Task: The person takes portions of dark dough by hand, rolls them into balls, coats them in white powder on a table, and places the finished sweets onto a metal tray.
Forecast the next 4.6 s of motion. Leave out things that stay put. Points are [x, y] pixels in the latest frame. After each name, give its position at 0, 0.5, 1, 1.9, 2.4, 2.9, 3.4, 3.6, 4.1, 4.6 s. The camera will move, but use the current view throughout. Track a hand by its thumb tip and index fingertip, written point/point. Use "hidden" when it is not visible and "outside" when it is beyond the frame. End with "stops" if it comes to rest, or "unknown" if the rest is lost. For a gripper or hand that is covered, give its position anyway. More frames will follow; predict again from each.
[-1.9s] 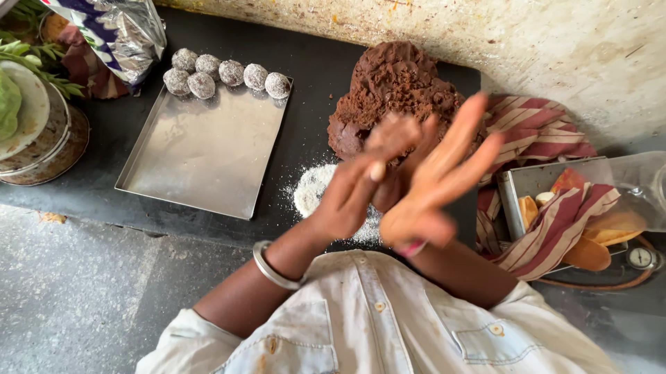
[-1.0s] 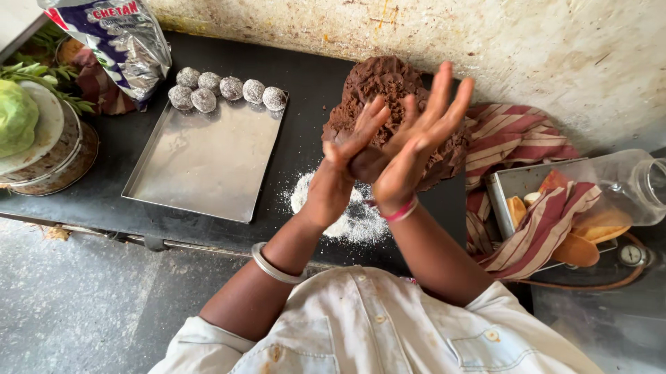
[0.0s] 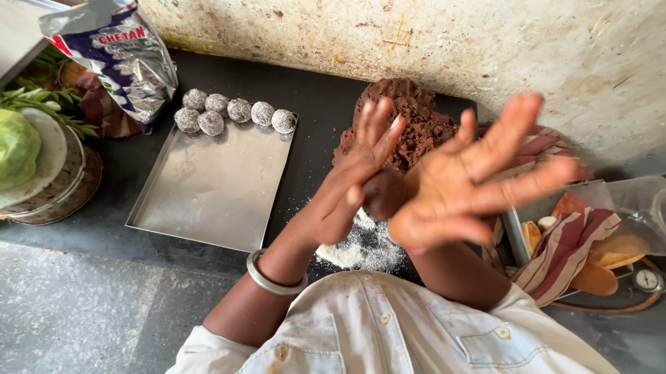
round chocolate dough ball: [383, 193] [354, 197] [357, 222] [350, 202] [400, 179] [398, 174] [392, 180] [399, 185] [397, 195] [383, 217]
left hand: [350, 183]/[392, 124] [284, 169]/[327, 79] [277, 196]/[323, 76] [282, 169]/[332, 104] [297, 176]/[316, 136] [315, 185]/[342, 162] [313, 185]/[342, 170] [310, 184]/[341, 171] [316, 181]/[343, 171] [305, 183]/[323, 168]
right hand: [476, 238]/[549, 177] [389, 222]/[424, 153] [358, 292]/[430, 232] [390, 198]/[383, 135] [420, 144]/[407, 160] [420, 161]/[396, 159] [412, 160]/[387, 159] [416, 159]/[383, 161] [415, 165]/[397, 177] [435, 177]/[421, 180]

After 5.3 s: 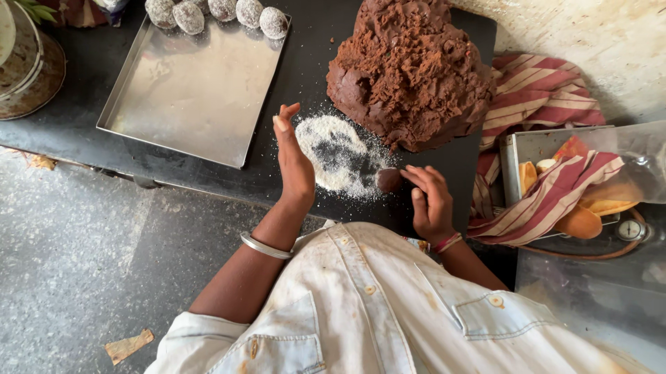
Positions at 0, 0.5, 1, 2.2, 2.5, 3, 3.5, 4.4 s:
round chocolate dough ball: [388, 180] [371, 168] [365, 175] [376, 157] [355, 157] [372, 164] [345, 163] [343, 154]
left hand: [278, 122]/[295, 104] [307, 117]/[311, 101] [302, 121]/[307, 108] [282, 131]/[295, 120] [285, 132]/[300, 120] [270, 136]/[287, 123] [267, 138]/[286, 125] [256, 151]/[273, 135]
right hand: [410, 187]/[404, 172] [369, 172]/[369, 158] [360, 186]/[368, 165] [387, 166]/[390, 144] [346, 182]/[349, 144] [375, 183]/[379, 156] [351, 172]/[346, 158] [350, 176]/[346, 150]

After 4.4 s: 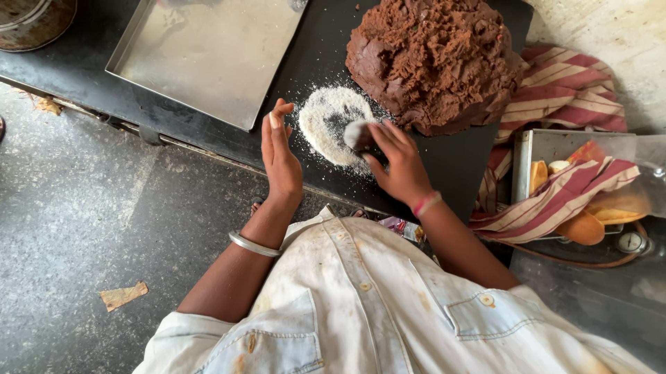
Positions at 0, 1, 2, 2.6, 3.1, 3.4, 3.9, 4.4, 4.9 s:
round chocolate dough ball: [358, 135] [339, 135] [336, 125] [369, 146] [368, 149] [373, 149] [345, 133] [333, 132] outside
left hand: [272, 119]/[291, 105] [221, 128]/[229, 108] [295, 101]/[300, 88] [314, 93]/[319, 81] [297, 95]/[305, 83] [285, 100]/[293, 88] [282, 100]/[289, 91] [274, 90]/[283, 80] [211, 74]/[222, 60]
right hand: [363, 158]/[362, 131] [345, 166]/[340, 146] [329, 150]/[332, 111] [367, 166]/[369, 138] [381, 143]/[380, 126] [365, 159]/[373, 130] [359, 135]/[366, 115] [322, 143]/[321, 109] [220, 3]/outside

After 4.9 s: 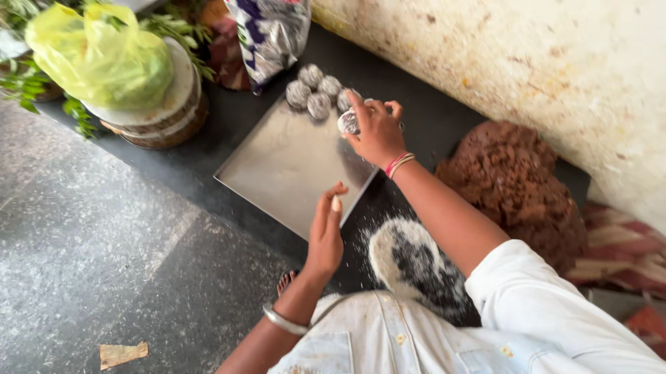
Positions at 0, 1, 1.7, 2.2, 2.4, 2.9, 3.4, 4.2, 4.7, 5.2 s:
round chocolate dough ball: [351, 123] [384, 124] stops
rough chunk of chocolate dough: hidden hidden hidden [576, 248] [575, 251] [574, 257] [591, 268] [588, 273] [598, 297] [594, 298]
left hand: [337, 202]/[345, 190] [452, 260]/[448, 246] [446, 265]/[444, 252] [448, 264]/[445, 251] [441, 261]/[438, 248] [449, 274]/[447, 261] [472, 271]/[470, 258] [474, 258]/[476, 248] [497, 266]/[498, 255] [496, 274]/[497, 264]
right hand: [348, 139]/[350, 97] [463, 326]/[469, 292] [608, 256]/[614, 249] [594, 220]/[583, 219] [596, 228]/[583, 224] [601, 244]/[590, 251] [629, 267]/[609, 261] [589, 257]/[590, 240] [560, 274]/[585, 266] [544, 269]/[562, 255]

